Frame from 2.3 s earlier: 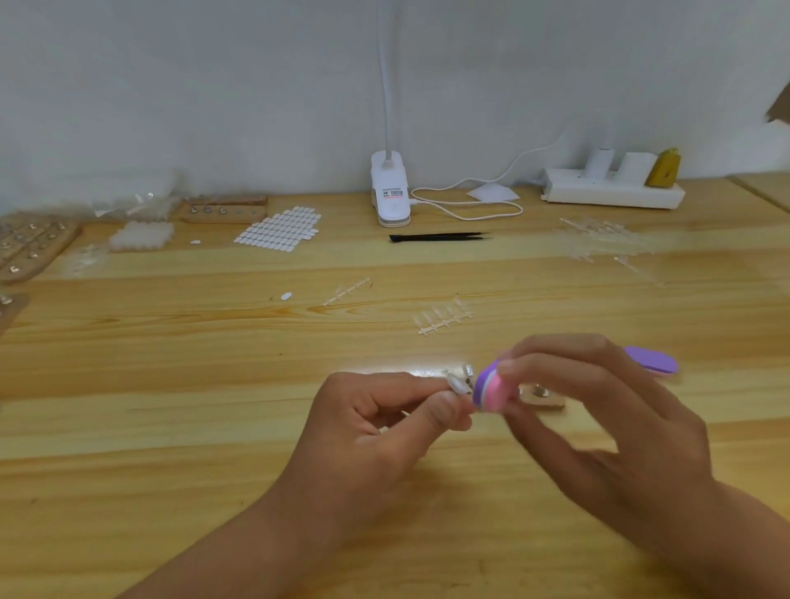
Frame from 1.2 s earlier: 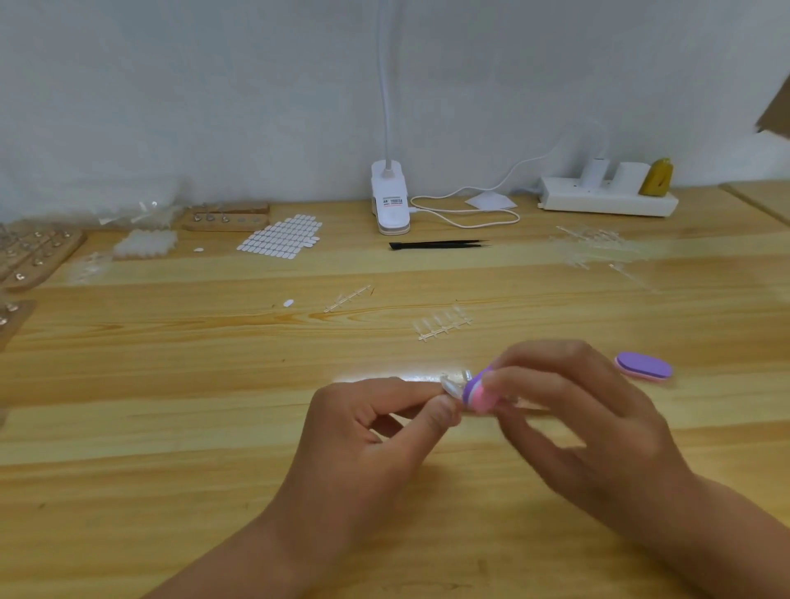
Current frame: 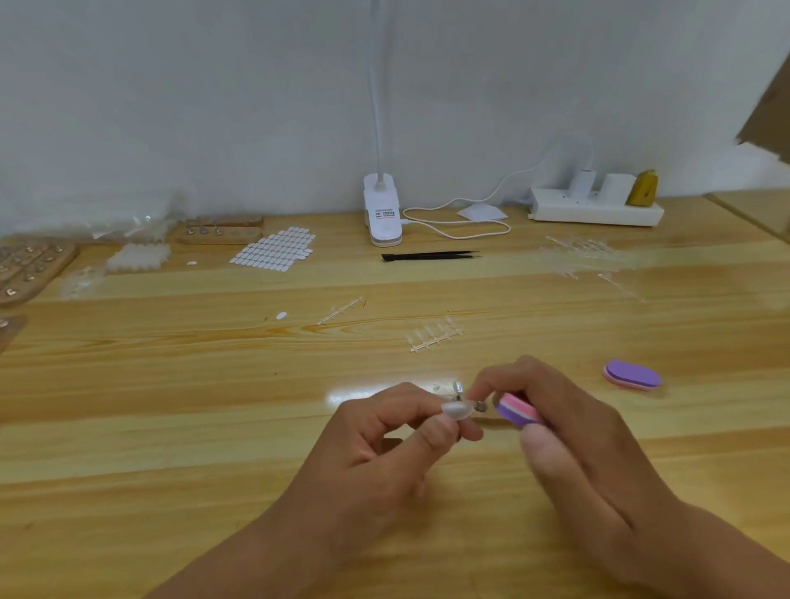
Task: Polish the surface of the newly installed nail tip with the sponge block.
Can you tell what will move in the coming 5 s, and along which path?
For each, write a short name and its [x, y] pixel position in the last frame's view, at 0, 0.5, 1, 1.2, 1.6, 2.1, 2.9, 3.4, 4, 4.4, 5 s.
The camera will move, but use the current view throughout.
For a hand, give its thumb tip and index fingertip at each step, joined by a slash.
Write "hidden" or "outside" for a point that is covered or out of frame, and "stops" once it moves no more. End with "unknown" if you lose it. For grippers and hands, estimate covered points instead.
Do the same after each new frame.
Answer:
pink and purple sponge block: [518, 410] [536, 413] [534, 426] [529, 438] [512, 384] [465, 400] [440, 422] [473, 382] [492, 368] [476, 403] [479, 394]
nail tip on a small metal stand: [456, 410] [464, 412] [462, 418] [456, 426] [445, 422] [439, 416] [437, 409] [436, 405] [449, 390] [452, 391] [453, 396]
left hand: [455, 421]/[479, 436] [480, 464]/[467, 395] [475, 447]/[465, 392] [471, 463]/[465, 411] [458, 451]/[450, 399] [452, 446]/[444, 394] [453, 449]/[456, 407] [450, 441]/[439, 395] [450, 403]/[466, 372] [449, 399]/[470, 370] [445, 405]/[474, 381]
right hand: [520, 429]/[470, 404] [483, 402]/[476, 404] [478, 403]/[469, 401] [472, 411]/[461, 405] [498, 373]/[458, 376] [488, 388]/[477, 359] [479, 408]/[451, 370] [494, 377]/[485, 341] [505, 370]/[504, 341] [495, 393]/[491, 366] [493, 387]/[490, 365]

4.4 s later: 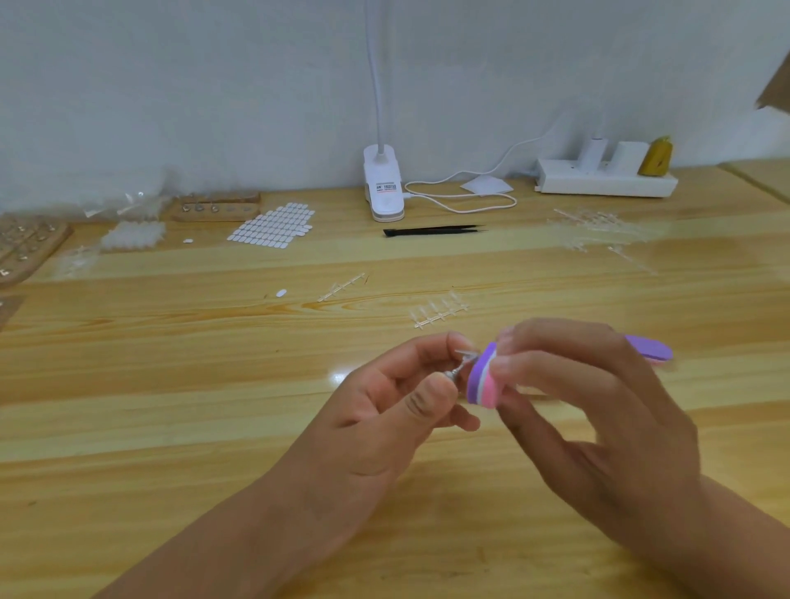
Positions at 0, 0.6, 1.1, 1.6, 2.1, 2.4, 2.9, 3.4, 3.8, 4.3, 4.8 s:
pink and purple sponge block: [485, 377] [488, 368] [501, 342] [477, 368] [488, 363] [484, 360] [468, 394] [485, 360] [478, 373] [493, 352] [487, 375]
nail tip on a small metal stand: [460, 364] [461, 369] [438, 352] [473, 393] [452, 379] [456, 388] [452, 381] [448, 375] [462, 396] [458, 375] [462, 377]
left hand: [458, 372]/[479, 343] [454, 378]/[483, 355] [429, 368]/[461, 330] [472, 396]/[490, 368] [458, 405]/[469, 351] [465, 421]/[472, 374] [469, 430]/[482, 384] [454, 401]/[462, 355] [475, 410]/[474, 357] [459, 405]/[468, 354] [461, 389]/[475, 348]
right hand: [505, 366]/[502, 338] [503, 360]/[501, 337] [514, 343]/[511, 314] [495, 363]/[491, 342] [502, 362]/[493, 344] [500, 363]/[485, 345] [487, 384]/[473, 363] [502, 356]/[488, 339] [499, 365]/[483, 346] [510, 353]/[497, 337] [504, 363]/[494, 348]

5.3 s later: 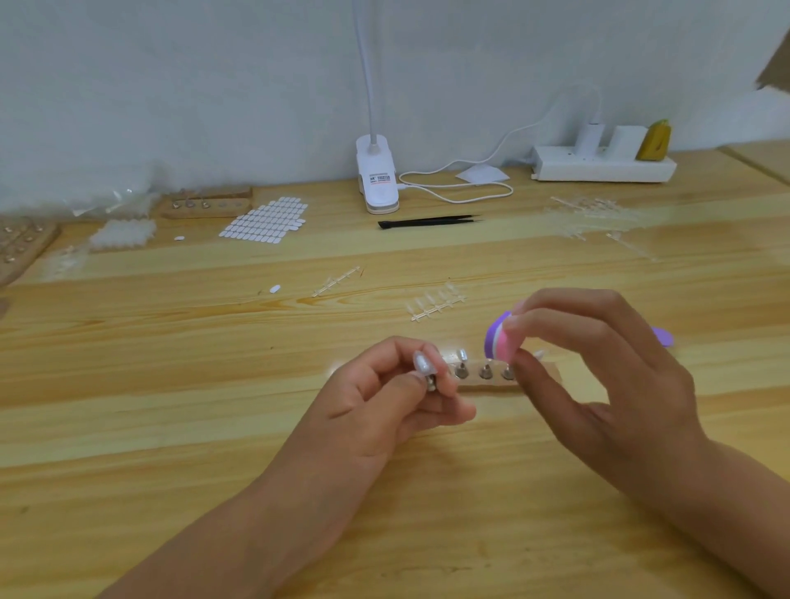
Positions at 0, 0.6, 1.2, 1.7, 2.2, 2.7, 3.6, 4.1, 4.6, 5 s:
pink and purple sponge block: [501, 337] [457, 399] [496, 331] [511, 316] [503, 329] [506, 337] [499, 338] [466, 377] [472, 381] [470, 370]
nail tip on a small metal stand: [426, 371] [446, 372] [438, 351] [434, 365] [420, 379] [438, 366] [463, 378] [463, 409] [453, 393] [452, 391]
wooden base with a row of nail stands: [486, 377] [486, 377] [486, 377] [459, 383] [446, 394] [441, 400] stops
left hand: [427, 377]/[445, 378] [445, 387]/[464, 385] [433, 354]/[443, 357] [443, 386]/[452, 368] [425, 390]/[427, 381] [437, 376]/[445, 346] [478, 400]/[472, 347] [469, 425]/[477, 384] [470, 423]/[475, 372] [465, 415]/[473, 362]
right hand: [518, 333]/[509, 312] [482, 384]/[462, 371] [510, 334]/[497, 322] [521, 332]/[515, 308] [516, 340]/[508, 322] [511, 350]/[509, 326] [507, 351]/[510, 325] [485, 375]/[474, 347] [485, 376]/[478, 346] [489, 371]/[474, 350]

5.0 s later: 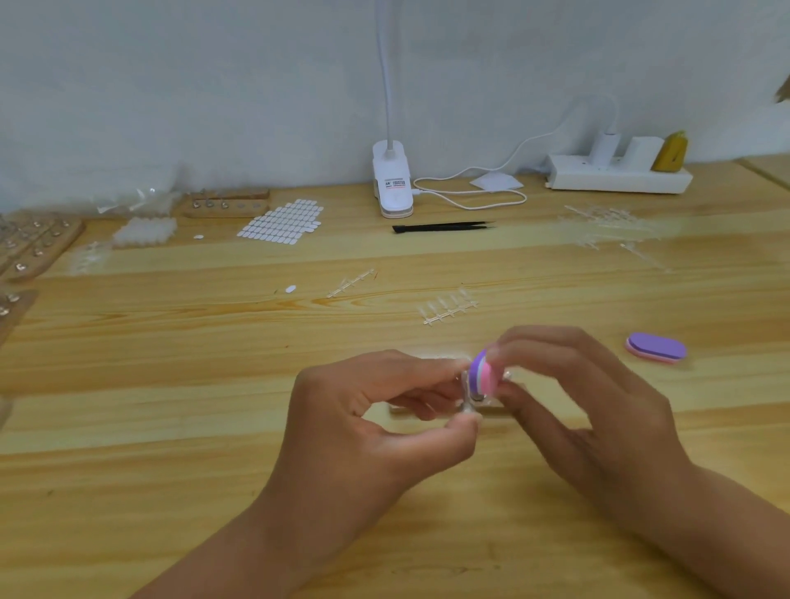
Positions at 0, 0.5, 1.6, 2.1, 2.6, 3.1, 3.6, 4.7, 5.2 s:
pink and purple sponge block: [484, 374] [461, 392] [491, 354] [496, 345] [487, 363] [489, 365] [503, 350] [516, 348] [503, 367]
nail tip on a small metal stand: [467, 393] hidden [467, 385] [467, 383] [467, 386] [470, 387] [476, 386] [477, 375] [473, 366]
left hand: [479, 418]/[489, 365] [469, 418]/[488, 385] [475, 414]/[484, 367] [481, 415]/[483, 356] [485, 406]/[483, 359] [486, 397]/[493, 356] [494, 412]/[490, 376] [477, 388]/[494, 363] [460, 367]/[491, 365]
right hand: [502, 375]/[489, 354] [495, 377]/[474, 355] [504, 357]/[497, 341] [510, 353]/[500, 336] [506, 360]/[491, 346] [508, 358]/[497, 337] [519, 353]/[505, 327] [525, 354]/[528, 326] [508, 359]/[511, 340]

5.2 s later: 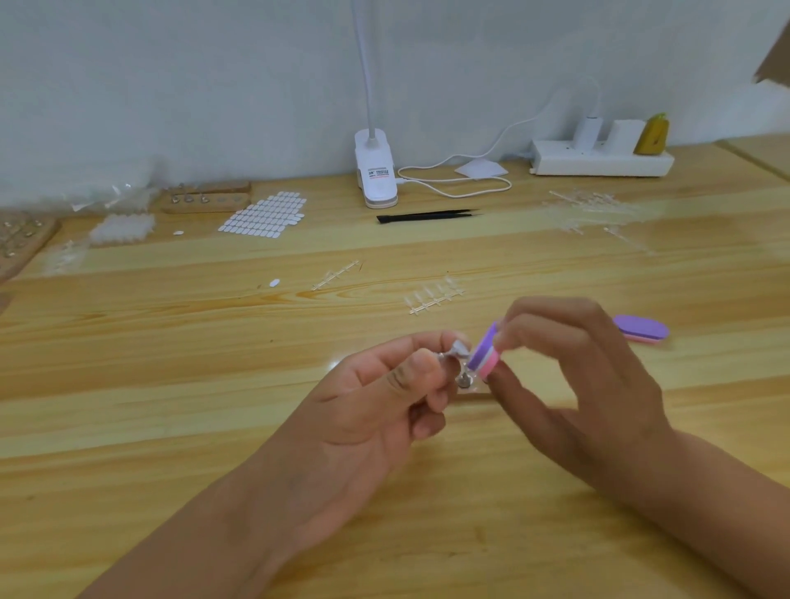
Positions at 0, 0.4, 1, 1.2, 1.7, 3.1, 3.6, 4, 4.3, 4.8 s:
pink and purple sponge block: [485, 352] [492, 347] [493, 338] [485, 359] [491, 364] [463, 402] [502, 360] [533, 375] [535, 398] [551, 386]
nail tip on a small metal stand: [454, 352] [452, 353] [455, 353] [458, 356] [464, 367] [452, 376] [448, 367] [451, 370] [458, 382] [470, 381]
left hand: [440, 354]/[472, 351] [442, 362]/[470, 348] [445, 363]/[469, 347] [448, 365]/[476, 352] [461, 376]/[485, 362] [458, 394]/[461, 399] [447, 380]/[468, 387] [454, 386]/[476, 380] [466, 402]/[477, 392] [485, 418]/[474, 355]
right hand: [491, 345]/[492, 325] [495, 340]/[500, 319] [502, 331]/[493, 323] [494, 342]/[488, 333] [500, 345]/[502, 335] [476, 382]/[472, 356] [511, 352]/[502, 336] [514, 396]/[482, 361] [477, 369]/[470, 370] [483, 366]/[474, 367]

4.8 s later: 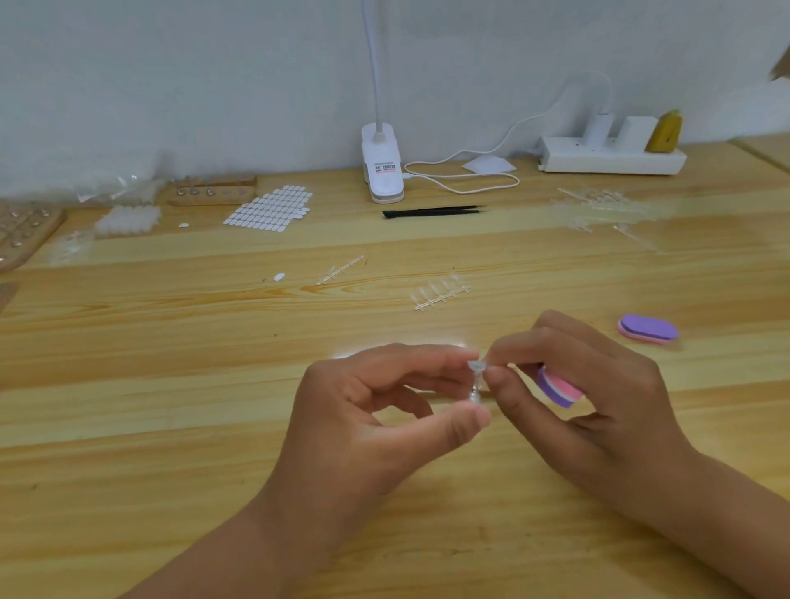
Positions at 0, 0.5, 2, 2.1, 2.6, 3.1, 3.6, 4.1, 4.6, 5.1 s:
pink and purple sponge block: [559, 385] [496, 358] [502, 340] [522, 316] [486, 361] [503, 331] [495, 333] [486, 365] [504, 330] [473, 369]
nail tip on a small metal stand: [476, 379] [451, 375] [464, 364] [464, 354] [458, 352] [458, 349] [456, 348] [456, 346] [457, 344] [452, 356]
left hand: [492, 417]/[482, 353] [472, 405]/[459, 362] [477, 390]/[480, 346] [467, 371]/[484, 337] [460, 364]/[483, 338] [449, 371]/[475, 348] [464, 372]/[477, 343] [448, 348]/[481, 336] [444, 350]/[474, 344] [451, 353]/[483, 353]
right hand: [490, 364]/[480, 365] [504, 361]/[482, 313] [505, 345]/[502, 304] [522, 332]/[528, 296] [501, 346]/[496, 320] [522, 323]/[516, 293] [512, 327]/[498, 300] [502, 348]/[497, 316] [511, 325]/[518, 299] [495, 350]/[496, 320]

